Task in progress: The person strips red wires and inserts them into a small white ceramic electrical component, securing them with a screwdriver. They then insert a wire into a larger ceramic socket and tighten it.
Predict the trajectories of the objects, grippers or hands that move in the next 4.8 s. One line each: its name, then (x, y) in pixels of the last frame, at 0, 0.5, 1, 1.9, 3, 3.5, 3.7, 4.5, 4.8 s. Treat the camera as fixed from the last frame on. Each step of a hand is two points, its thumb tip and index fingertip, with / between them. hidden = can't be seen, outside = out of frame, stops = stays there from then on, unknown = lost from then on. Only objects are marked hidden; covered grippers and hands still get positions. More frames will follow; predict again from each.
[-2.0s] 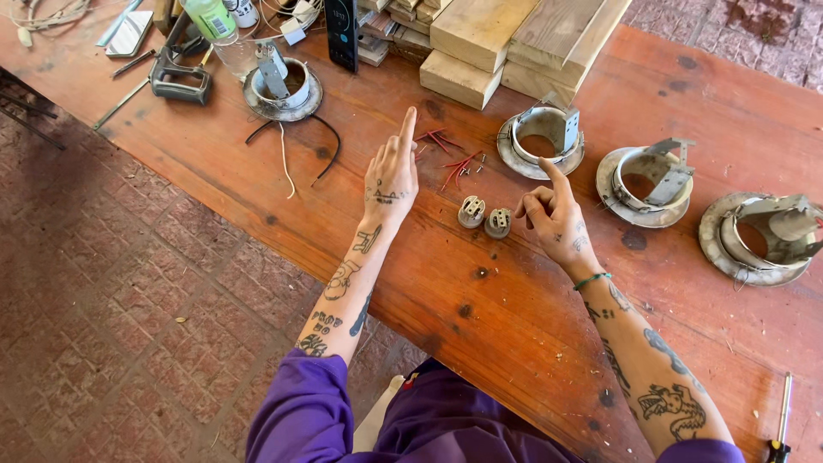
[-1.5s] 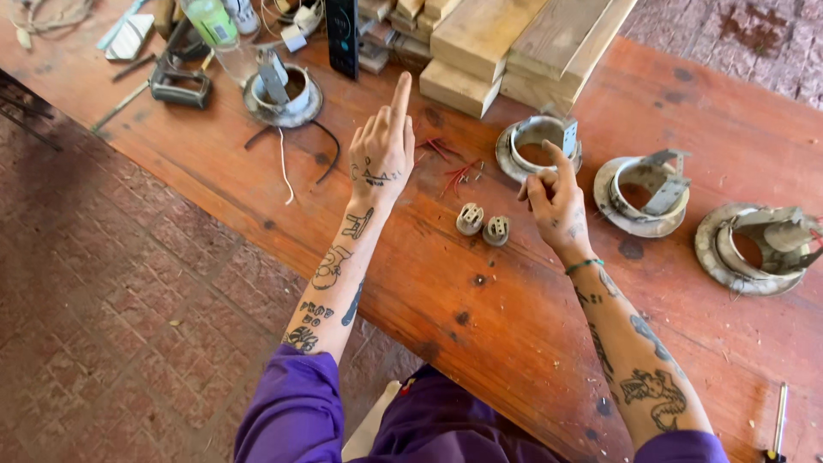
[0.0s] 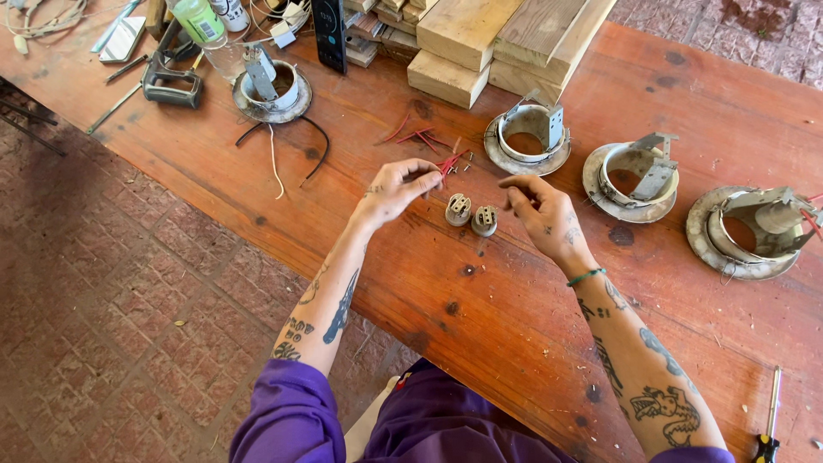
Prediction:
small white ceramic lamp socket: (485, 220) (485, 220) (485, 220) (485, 220) (485, 220) (486, 217) (525, 262) (615, 394) (612, 392)
short red wire: (444, 168) (459, 181) (462, 176) (460, 184) hidden (644, 417) (655, 416) outside (657, 422)
short red wire: (450, 162) (468, 170) (468, 168) (467, 161) (619, 237) (692, 398) stops
left hand: (441, 177)/(442, 177) (449, 184)/(455, 179) (459, 183)/(460, 166) (453, 178)/(460, 154) (490, 291)/(488, 268) (488, 230)/(480, 206) (530, 280)/(528, 250) (619, 411)/(622, 380) (611, 409)/(617, 381)
right hand: (511, 192)/(501, 183) (467, 173)/(465, 172) (473, 168)/(472, 164) (483, 176)/(474, 171) (621, 265)/(611, 281) (667, 420)/(661, 422) (673, 421)/(666, 417) (685, 454)/(683, 449) (662, 417)/(657, 406)

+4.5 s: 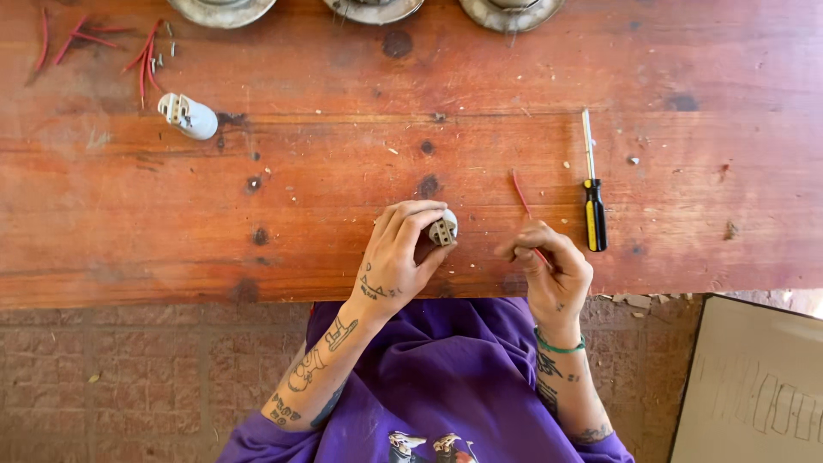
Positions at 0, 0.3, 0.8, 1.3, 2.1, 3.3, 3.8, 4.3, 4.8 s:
small white ceramic lamp socket: (442, 229) (440, 228) (436, 227) (438, 226) (437, 233) hidden (310, 210) (396, 176) (417, 182)
short red wire: (543, 258) (491, 226) (481, 235) (480, 234) (462, 224) (220, 353) (321, 264) (435, 162) (437, 160)
left hand: (456, 241)/(443, 212) (449, 242)/(438, 216) (451, 235)/(435, 217) (451, 237)/(436, 216) (459, 246)/(433, 224) (234, 367)/(224, 348) (353, 213)/(338, 188) (418, 186)/(372, 178) (430, 207)/(420, 163)
right hand: (515, 247)/(515, 242) (484, 228)/(482, 217) (471, 234)/(471, 226) (466, 232)/(465, 224) (451, 227)/(445, 217) (242, 360)/(229, 354) (342, 202)/(335, 191) (425, 174)/(423, 172) (429, 169)/(432, 162)

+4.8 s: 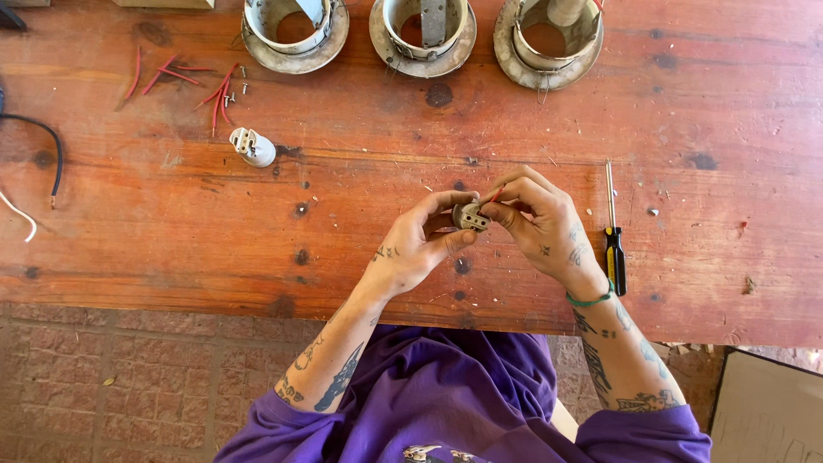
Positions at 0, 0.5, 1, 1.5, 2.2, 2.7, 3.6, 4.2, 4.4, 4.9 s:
small white ceramic lamp socket: (471, 216) (510, 236) (565, 239) (484, 170) (483, 173) (484, 176) (479, 173) (481, 174) (483, 174) (476, 188)
short red wire: (491, 198) (485, 176) (480, 157) (475, 139) (478, 144) (481, 149) (477, 149) (477, 149) (479, 151) (484, 155)
short red wire: (554, 229) (554, 229) (554, 229) (554, 229) (554, 229) (554, 229) (554, 229) (550, 212) (549, 206) (572, 211)
left hand: (482, 239)/(472, 199) (516, 236)/(510, 208) (560, 235)/(559, 216) (455, 158)/(460, 152) (463, 166)/(468, 155) (466, 169)/(471, 158) (468, 167)/(468, 151) (469, 167)/(470, 150) (468, 167)/(469, 152) (476, 179)/(465, 176)
right hand: (485, 206)/(487, 200) (519, 228)/(527, 217) (619, 251)/(607, 231) (568, 231)/(584, 219) (586, 228)/(573, 220) (545, 202)/(553, 208) (531, 232)/(538, 228) (537, 224)/(532, 223) (550, 212)/(543, 203) (566, 211)/(560, 196)

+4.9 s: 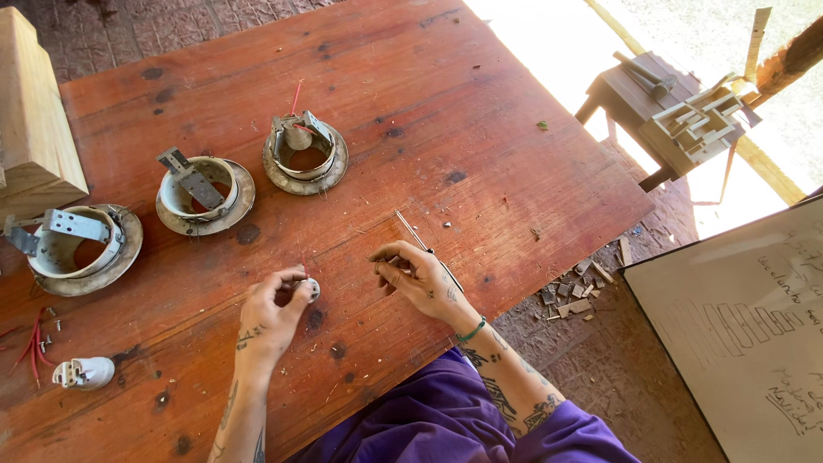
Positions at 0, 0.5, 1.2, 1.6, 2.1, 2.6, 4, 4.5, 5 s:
short red wire: (383, 264) (390, 286) (366, 325) (362, 320) (357, 323) (356, 325) hidden (455, 239) (460, 226)
left hand: (310, 282)/(306, 283) (287, 298)/(270, 283) (373, 341)/(360, 349) (360, 339)/(354, 343) (346, 341)/(350, 341) (352, 342)/(349, 341) (399, 301)/(409, 287) (448, 264)/(450, 237) (446, 221)/(450, 213)
right hand: (380, 267)/(371, 259) (391, 274)/(380, 271) (374, 299)/(371, 303) (373, 299)/(370, 302) (371, 301)/(370, 306) (367, 303)/(368, 308) (498, 223)/(492, 227) (494, 236)/(484, 235) (480, 235)/(475, 232)

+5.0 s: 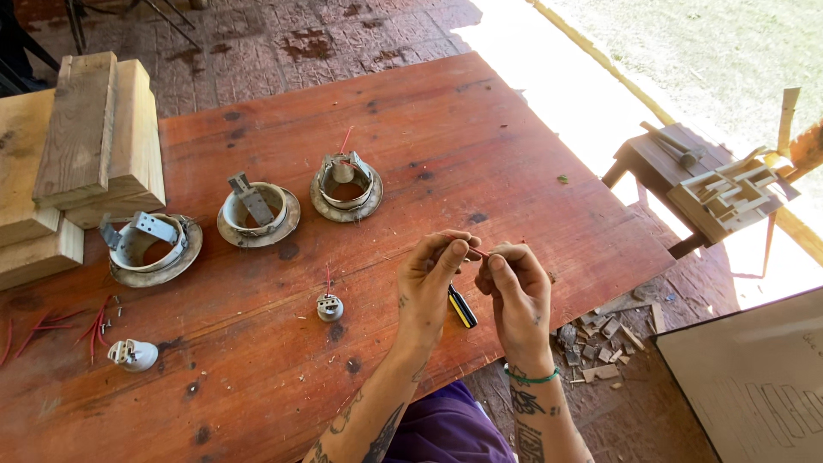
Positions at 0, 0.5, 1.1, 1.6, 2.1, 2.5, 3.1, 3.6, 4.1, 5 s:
short red wire: (477, 252) (443, 242) (425, 277) (412, 304) (409, 331) (404, 337) (398, 346) (393, 353) (381, 354) (359, 356)
left hand: (463, 242)/(467, 236) (446, 236)/(450, 237) (409, 297)/(401, 286) (416, 308)/(404, 300) (407, 333)/(402, 349) (397, 335)/(393, 328) (391, 358)/(399, 353) (403, 359)/(398, 345) (404, 392)/(397, 388) (356, 364)/(379, 346)
right hand: (493, 259)/(490, 258) (468, 256)/(460, 255) (411, 292)/(407, 292) (419, 298)/(415, 304) (412, 321)/(416, 328) (398, 315)/(401, 326) (418, 341)/(426, 352) (409, 348)/(425, 355) (403, 367)/(424, 383) (368, 371)/(362, 360)

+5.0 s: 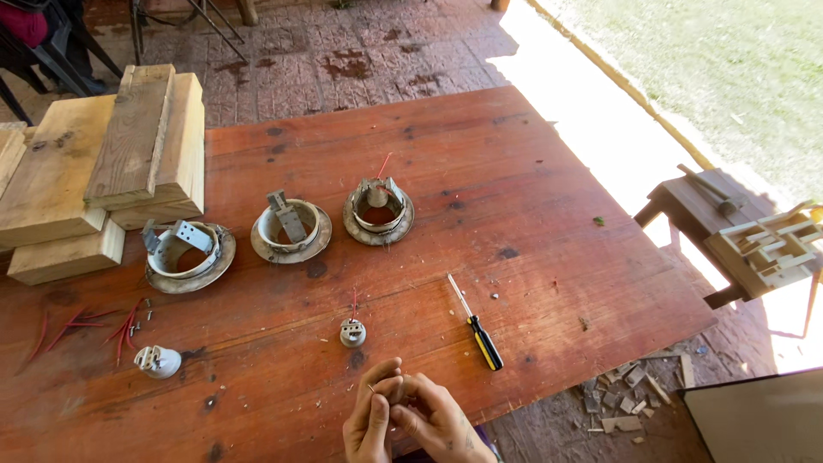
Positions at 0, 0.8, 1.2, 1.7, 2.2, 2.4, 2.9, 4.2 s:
small white ceramic lamp socket: (352, 333) (352, 333) (352, 333) (358, 339) (354, 345) (350, 351) (353, 363) (361, 371)
short red wire: (355, 304) (355, 304) (355, 304) (358, 311) (342, 323) (350, 328) (359, 339) (349, 348)
short red wire: (382, 391) (422, 369) (423, 361) (420, 364) (417, 347) (401, 346) (387, 347) (383, 377)
left hand: (379, 400)/(403, 383) (335, 374)/(302, 340) (351, 366)/(329, 321) (365, 358)/(349, 329) (376, 357)/(352, 337) (372, 361)/(349, 343) (379, 381)/(363, 350) (386, 387)/(368, 361)
right hand: (390, 409)/(384, 395) (437, 355)/(430, 350) (436, 350)/(431, 345) (429, 354)/(425, 352) (427, 339)/(422, 336) (408, 344)/(405, 338) (393, 343)/(390, 339) (388, 374)/(384, 370)

